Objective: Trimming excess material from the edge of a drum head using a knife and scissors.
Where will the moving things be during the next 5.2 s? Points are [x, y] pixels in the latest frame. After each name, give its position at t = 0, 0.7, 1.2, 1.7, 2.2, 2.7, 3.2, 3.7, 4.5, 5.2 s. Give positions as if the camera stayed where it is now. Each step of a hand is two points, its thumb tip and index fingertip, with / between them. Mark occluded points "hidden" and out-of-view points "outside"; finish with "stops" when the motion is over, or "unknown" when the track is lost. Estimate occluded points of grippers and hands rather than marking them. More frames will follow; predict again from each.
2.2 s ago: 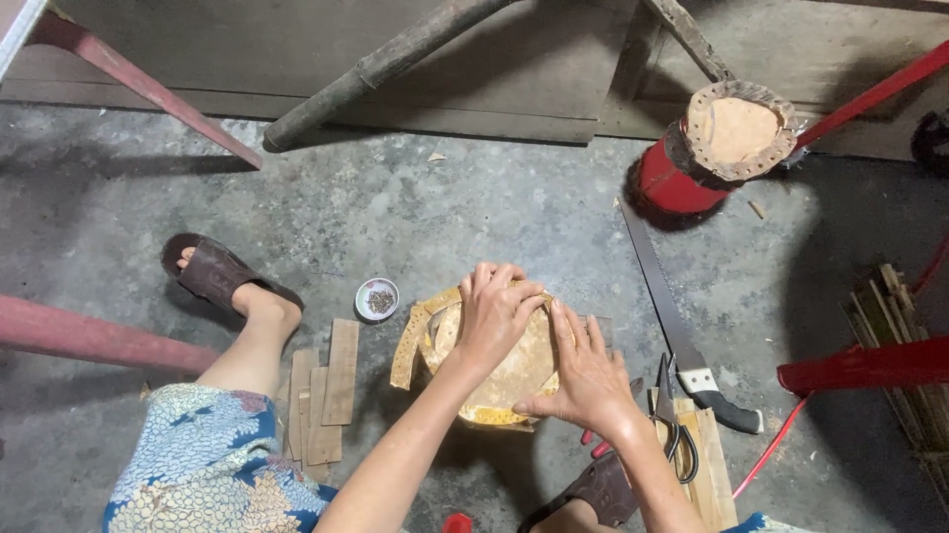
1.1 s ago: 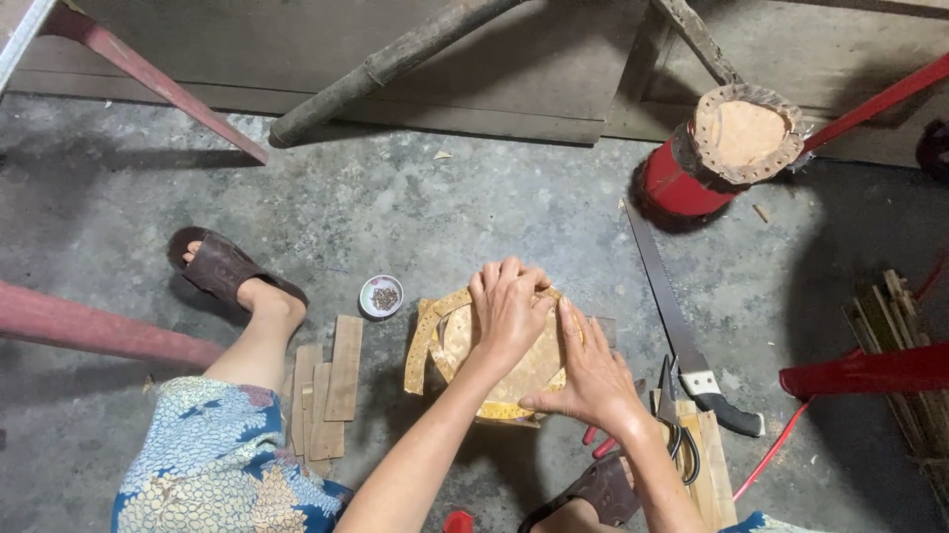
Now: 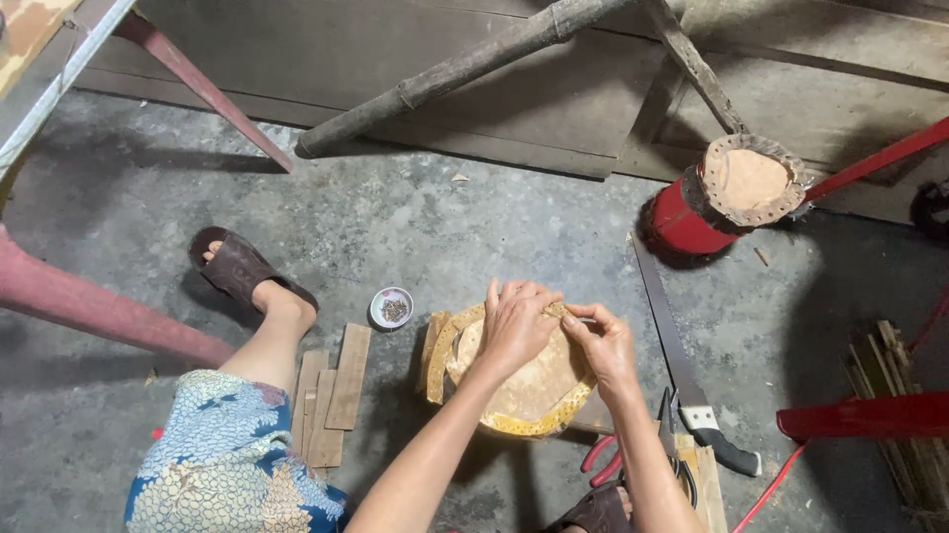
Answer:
yellow patterned strip: [469, 315] [514, 301] [514, 304] [512, 304] [511, 302] [509, 303] [511, 302] [524, 302] [538, 305] [544, 307]
left hand: [556, 323]/[562, 300] [478, 310]/[480, 312] [477, 319]/[476, 317] [475, 316]/[468, 315] [450, 338]/[452, 323] [460, 340]/[462, 319] [463, 336]/[466, 322] [468, 340]/[530, 308] [507, 345]/[541, 307] [504, 346]/[536, 306]

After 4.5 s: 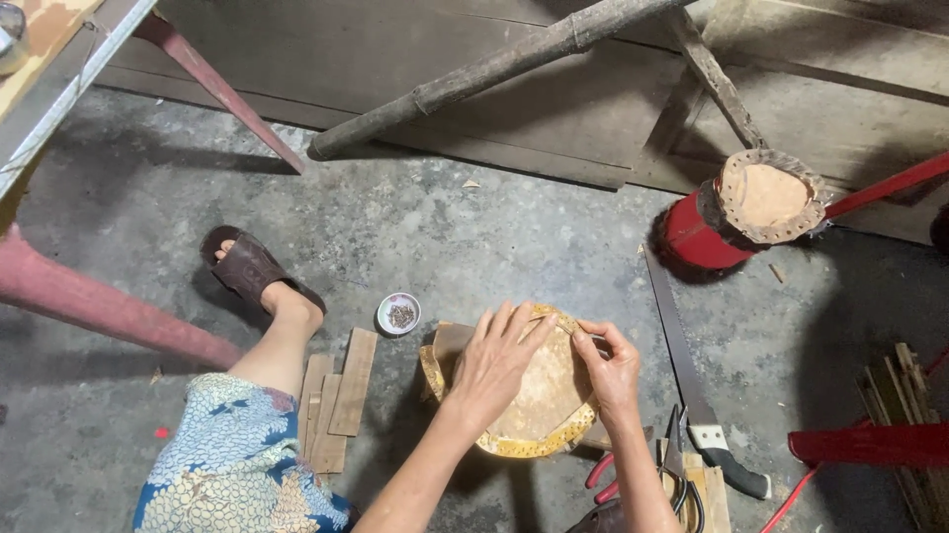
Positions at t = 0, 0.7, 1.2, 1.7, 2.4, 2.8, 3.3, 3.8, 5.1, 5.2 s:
yellow patterned strip: [549, 315] [556, 317] [531, 313] [533, 312] [547, 322] [548, 322] [566, 373] [560, 404] [571, 387] [578, 382]
left hand: [517, 355]/[553, 318] [514, 356]/[548, 316] [492, 326]/[493, 315] [518, 326]/[517, 320] [534, 331]/[531, 339] [530, 332]/[532, 336] [577, 383]/[568, 399] [584, 409]/[594, 413] [575, 394]/[581, 401] [567, 392]/[576, 410]
right hand: [573, 334]/[578, 323] [572, 333]/[578, 321] [571, 333]/[577, 322] [569, 333]/[574, 322] [567, 333]/[574, 320] [571, 335]/[576, 322] [592, 371]/[586, 363] [596, 398]/[589, 391] [593, 393]/[602, 422] [595, 389]/[595, 399]

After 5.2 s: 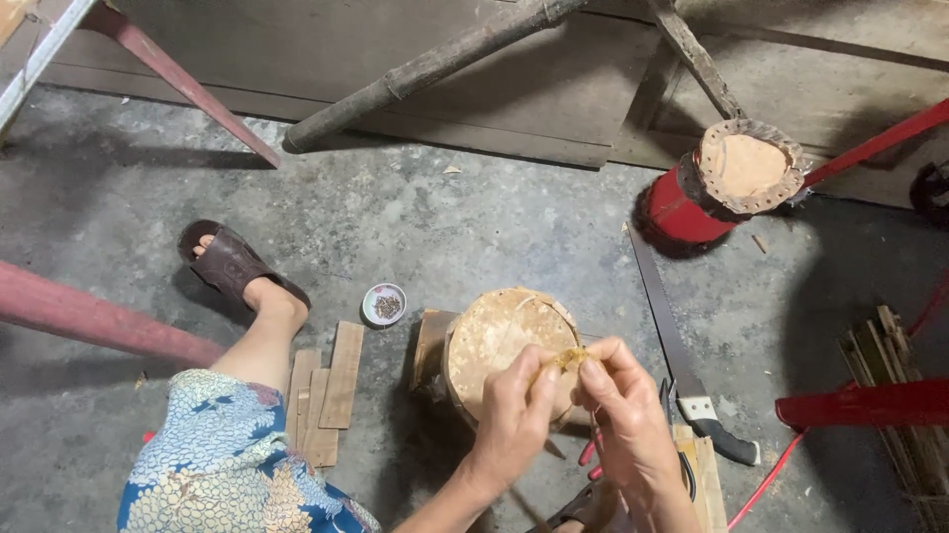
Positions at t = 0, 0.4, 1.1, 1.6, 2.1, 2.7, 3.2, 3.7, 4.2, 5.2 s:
yellow patterned strip: [565, 358] [570, 361] [527, 320] [522, 298] [516, 296] [515, 295] [521, 293] [532, 294] [553, 302] [555, 307]
left hand: [555, 369]/[565, 386] [558, 366]/[568, 384] [491, 319]/[495, 340] [494, 319]/[489, 309] [482, 306]/[484, 294] [487, 305]/[486, 303] [482, 297]/[486, 293] [522, 300]/[503, 299] stops
right hand: [582, 364]/[583, 374] [581, 363]/[569, 361] [582, 362]/[566, 360] [562, 332]/[564, 312] [558, 307]/[553, 289] [558, 314]/[551, 297] [558, 311]/[552, 296] [557, 311]/[552, 294] [589, 349]/[588, 323] [573, 360]/[587, 334]

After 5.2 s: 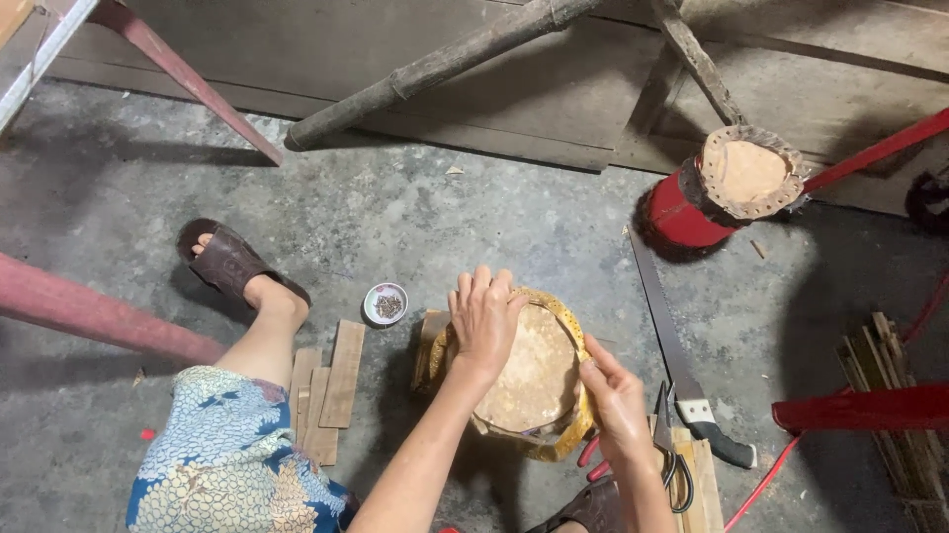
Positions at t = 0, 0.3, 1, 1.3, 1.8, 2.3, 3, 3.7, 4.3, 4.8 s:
yellow patterned strip: [560, 309] [562, 312] [513, 297] [513, 299] [520, 303] [524, 304] stops
left hand: [526, 301]/[506, 298] [527, 301]/[506, 300] [499, 306]/[504, 308] [501, 305]/[503, 297] [500, 311]/[499, 320] [498, 313]/[498, 326] [526, 314]/[518, 297] [527, 302]/[520, 295] [514, 294]/[525, 293] [522, 299]/[538, 297]
right hand: [578, 363]/[591, 337] [587, 350]/[589, 338] [526, 299]/[527, 286] [527, 300]/[527, 285] [527, 317]/[527, 312] [549, 312]/[551, 307] [546, 298]/[542, 291] stops

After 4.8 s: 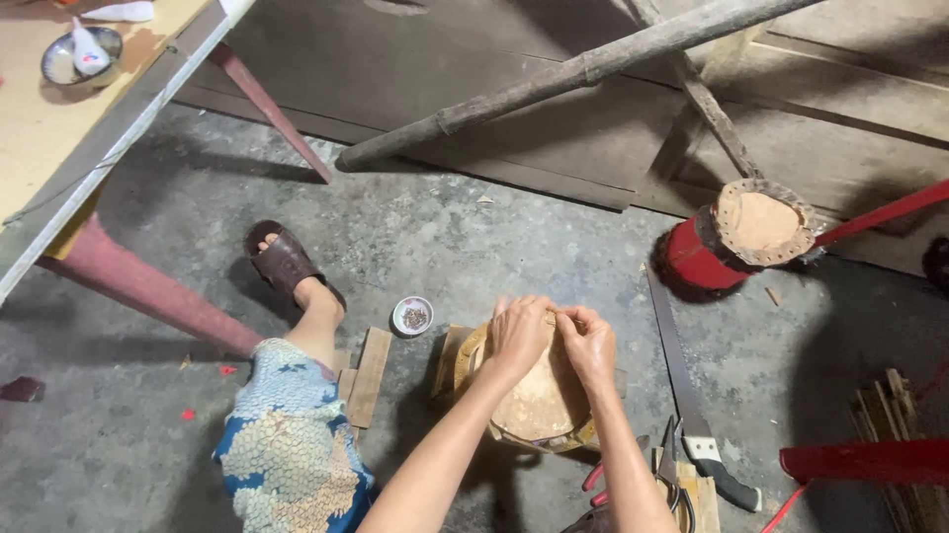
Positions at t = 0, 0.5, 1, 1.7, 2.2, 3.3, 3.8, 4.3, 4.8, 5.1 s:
yellow patterned strip: [546, 317] [510, 317] [515, 311] [520, 312] [535, 315] [552, 315] stops
left hand: [540, 317]/[555, 317] [413, 308]/[417, 308] [411, 311]/[416, 309] [413, 291]/[410, 282] [526, 291]/[528, 281] [556, 311]/[558, 311] stops

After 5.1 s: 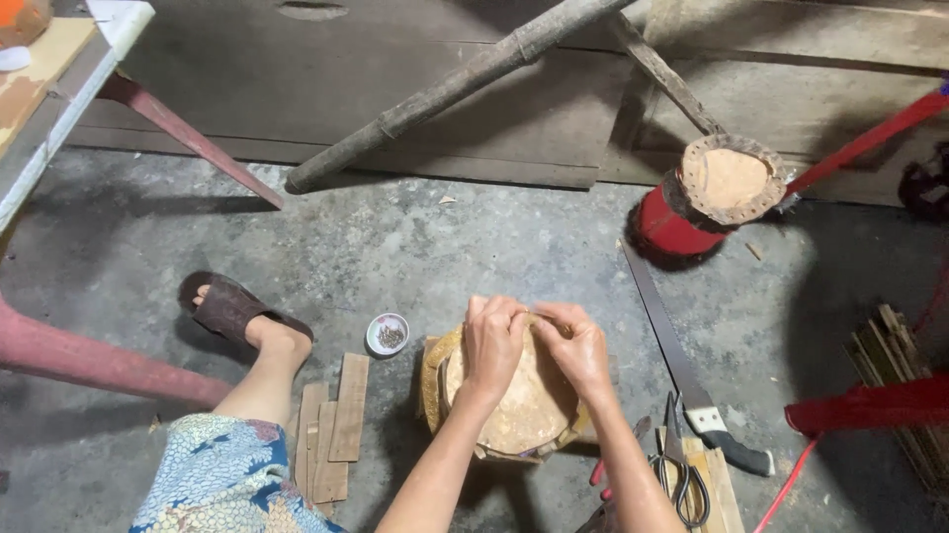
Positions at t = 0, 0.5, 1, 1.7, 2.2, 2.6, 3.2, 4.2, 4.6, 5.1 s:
yellow patterned strip: [526, 317] [552, 320] [548, 318] [545, 320] [534, 322] stops
red-handled pliers: [620, 452] [620, 452] [633, 443] [643, 452] [542, 344] [523, 347] [537, 345] [517, 356] [530, 355] [526, 344]
right hand: [534, 324]/[534, 306] [785, 395]/[787, 392] [613, 454]/[650, 439] [628, 456]/[623, 459] [547, 371]/[577, 325] [533, 369]/[552, 327] [549, 386]/[580, 333] [528, 387]/[554, 346] [538, 390]/[563, 347] [541, 383]/[569, 339]

